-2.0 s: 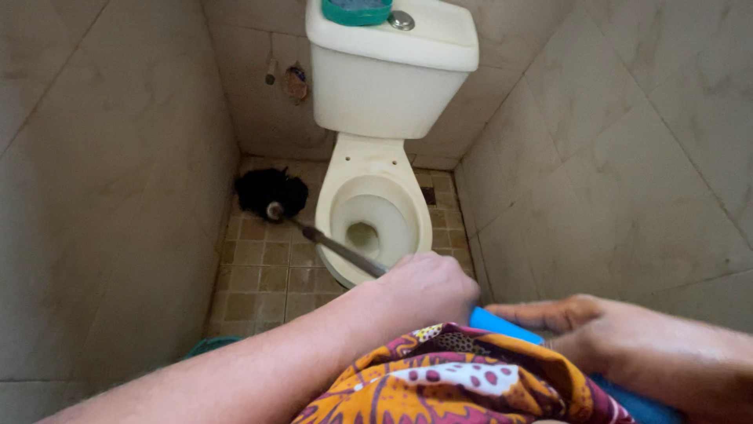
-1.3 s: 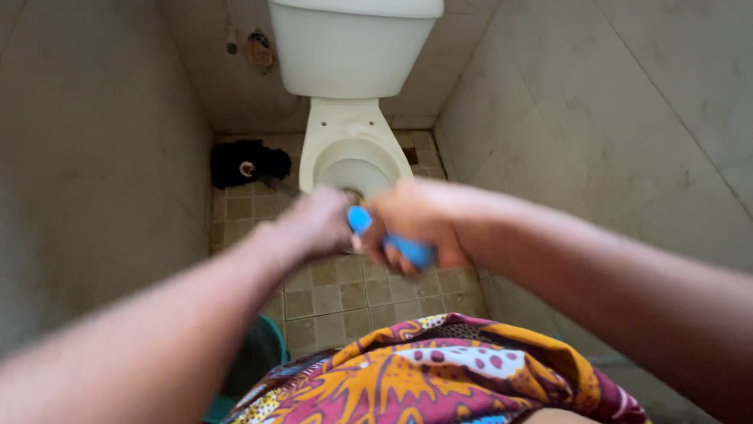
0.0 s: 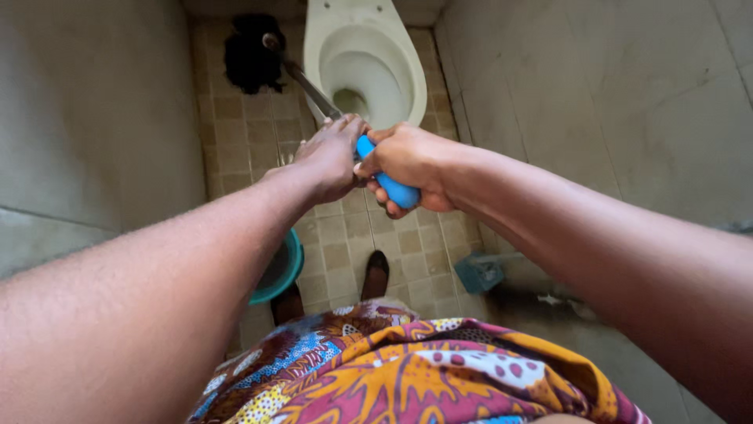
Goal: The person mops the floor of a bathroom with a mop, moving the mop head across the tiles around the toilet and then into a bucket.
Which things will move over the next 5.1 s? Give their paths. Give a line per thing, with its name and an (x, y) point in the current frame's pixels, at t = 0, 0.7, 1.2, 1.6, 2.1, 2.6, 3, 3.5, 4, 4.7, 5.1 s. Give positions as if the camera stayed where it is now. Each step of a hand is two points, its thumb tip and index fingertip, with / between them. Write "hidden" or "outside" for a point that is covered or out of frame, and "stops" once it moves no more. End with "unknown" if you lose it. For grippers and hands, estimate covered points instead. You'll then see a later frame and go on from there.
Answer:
black string mop with metal pole and blue grip: (329, 111) (421, 287) (377, 284) (301, 186) (349, 224) (471, 347) (500, 298) (475, 251) (384, 176) (443, 255) (397, 299)
left hand: (373, 182)/(367, 131) (486, 364)/(468, 325) (411, 332)/(410, 324) (339, 226)/(334, 213) (390, 279)/(379, 260) (509, 365)/(501, 361) (540, 335)/(532, 327) (529, 312)/(518, 304) (413, 214)/(402, 208) (480, 314)/(460, 292) (420, 335)/(405, 315)
right hand: (359, 172)/(358, 169) outside/(535, 373) (498, 412)/(464, 355) (369, 276)/(357, 255) (451, 354)/(415, 287) outside/(587, 399) outside/(622, 377) outside/(619, 342) (473, 275)/(449, 222) (618, 382)/(607, 400) outside/(480, 375)

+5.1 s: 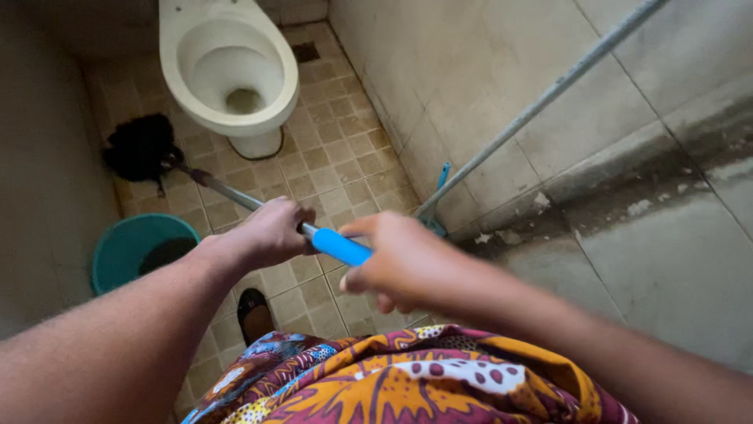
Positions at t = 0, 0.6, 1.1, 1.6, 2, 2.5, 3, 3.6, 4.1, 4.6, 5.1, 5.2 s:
black string mop with metal pole and blue grip: (256, 206) (373, 256) (199, 121) (316, 211) (376, 259) (247, 139) (410, 160) (362, 188) (200, 176) (300, 201) (454, 209) (463, 212)
left hand: (316, 250)/(302, 238) (476, 327)/(450, 305) (270, 163)/(247, 154) (398, 256)/(374, 219) (473, 315)/(436, 294) (325, 173)/(307, 167) (511, 165)/(483, 165) (448, 204)/(416, 197) (252, 200)/(246, 189) (377, 234)/(362, 219) (480, 258)/(467, 244) (484, 265)/(476, 252)
right hand: (352, 281)/(342, 250) (598, 400)/(542, 320) (266, 170)/(268, 173) (445, 296)/(433, 253) (596, 389)/(550, 311) (383, 192)/(349, 165) (670, 187)/(607, 136) (544, 223)/(514, 193) (246, 186)/(250, 209) (389, 232)/(404, 256) (522, 271)/(523, 283) (539, 276)/(541, 286)

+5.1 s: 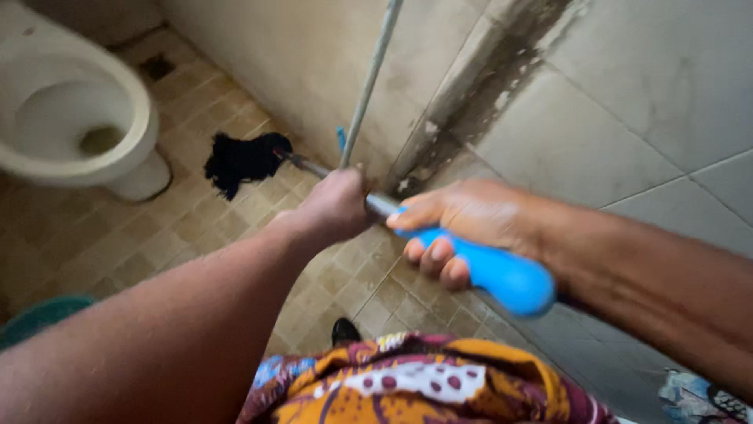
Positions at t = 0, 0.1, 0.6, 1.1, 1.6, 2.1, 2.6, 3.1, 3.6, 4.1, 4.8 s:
black string mop with metal pole and blue grip: (327, 175) (337, 175) (238, 219) outside (267, 229) (255, 166) (275, 149) (259, 213) (125, 249) (11, 267) (288, 175)
left hand: (386, 213)/(372, 205) (392, 219)/(381, 209) (334, 212)/(321, 212) (121, 250)/(111, 252) (358, 236)/(353, 236) (328, 213)/(309, 185) (323, 222)/(318, 158) (354, 236)/(342, 231) (226, 243)/(230, 240) (137, 253)/(117, 248) (366, 195)/(347, 175)
right hand: (402, 215)/(410, 226) (420, 213)/(428, 222) (376, 204)/(356, 208) (69, 265)/(84, 266) (403, 245)/(384, 228) (319, 228)/(310, 220) (332, 211)/(329, 204) (431, 260)/(399, 227) (240, 258)/(228, 249) (52, 252)/(71, 267) (378, 167)/(390, 188)

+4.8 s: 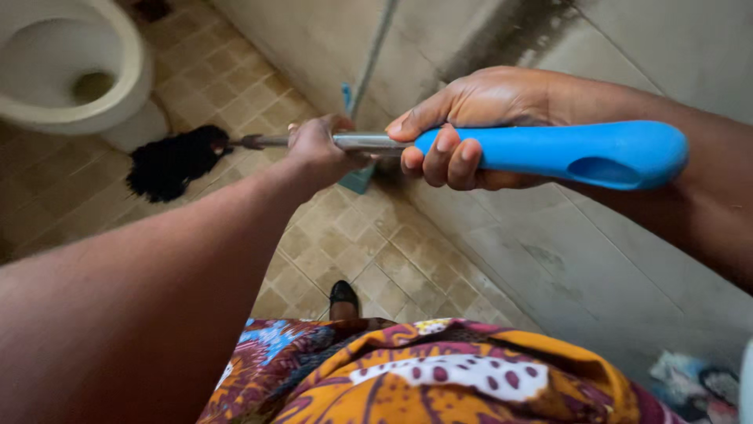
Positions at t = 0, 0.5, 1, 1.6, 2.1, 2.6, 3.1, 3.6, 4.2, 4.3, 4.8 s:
black string mop with metal pole and blue grip: (289, 141) (360, 154) (157, 187) outside outside (155, 181) (319, 182) (219, 111) (293, 187) (288, 164) (264, 81)
left hand: (371, 165)/(350, 144) (444, 196)/(411, 181) (276, 193)/(255, 195) (72, 143)/(54, 132) (94, 174)/(60, 131) (256, 204)/(225, 181) (396, 230)/(375, 215) (287, 147)/(276, 138) (355, 237)/(354, 211) (345, 209)/(348, 194) (312, 127)/(292, 85)
right hand: (391, 134)/(404, 156) (516, 202)/(473, 175) (283, 185)/(274, 187) (3, 141)/(13, 138) (70, 161)/(56, 149) (252, 214)/(232, 206) (446, 263)/(414, 215) (296, 176)/(278, 160) (356, 255)/(357, 238) (346, 227)/(345, 219) (291, 128)/(297, 133)

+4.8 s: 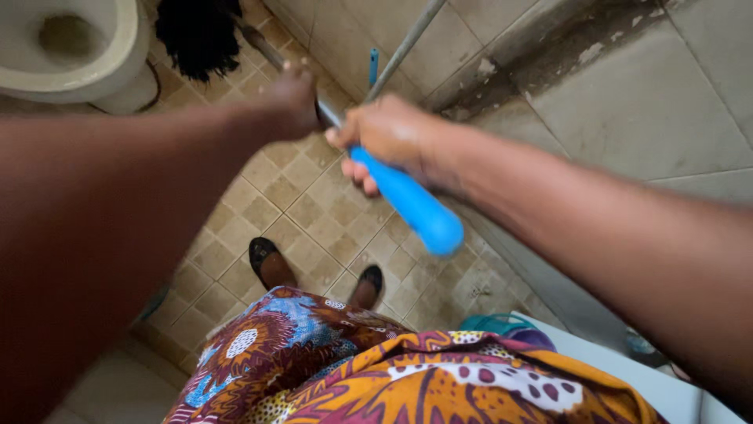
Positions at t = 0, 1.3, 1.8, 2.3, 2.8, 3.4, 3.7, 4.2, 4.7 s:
black string mop with metal pole and blue grip: (289, 73) (132, 248) (297, 250) (293, 228) outside (23, 96) (23, 75) outside outside
left hand: (330, 123)/(309, 73) (218, 253)/(200, 242) (352, 264)/(340, 255) (383, 252)/(357, 243) (50, 102)/(9, 68) (172, 152)/(133, 93) (140, 89)/(129, 80) (2, 29)/outside outside
right hand: (331, 136)/(337, 142) (251, 317)/(253, 311) (451, 339)/(412, 299) (490, 319)/(425, 263) outside (159, 124)/(112, 102) (187, 83)/(157, 77) outside outside

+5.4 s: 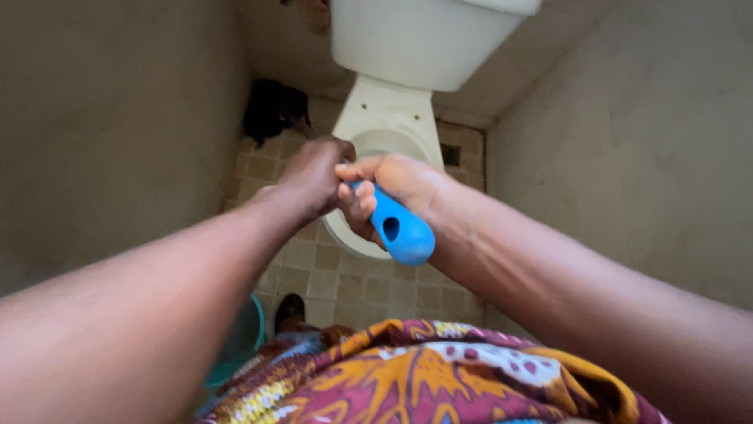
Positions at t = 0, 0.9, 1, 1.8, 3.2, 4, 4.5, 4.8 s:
black string mop with metal pole and blue grip: (329, 159) (329, 98) (330, 103) (357, 184) (355, 191) (351, 227) (363, 217) (357, 224)
left hand: (352, 187)/(350, 161) (364, 111)/(349, 109) (370, 121)/(353, 111) (373, 200)/(357, 194) (320, 160)/(327, 161) (335, 181)/(339, 187) (347, 182)/(351, 183) (345, 186)/(350, 187)
right hand: (342, 170)/(357, 187) (347, 19)/(348, 33) (354, 38)/(352, 52) (353, 193)/(386, 202) (423, 274)/(458, 286) (349, 276)/(372, 283) (368, 289)/(381, 289) (373, 301)/(389, 296)

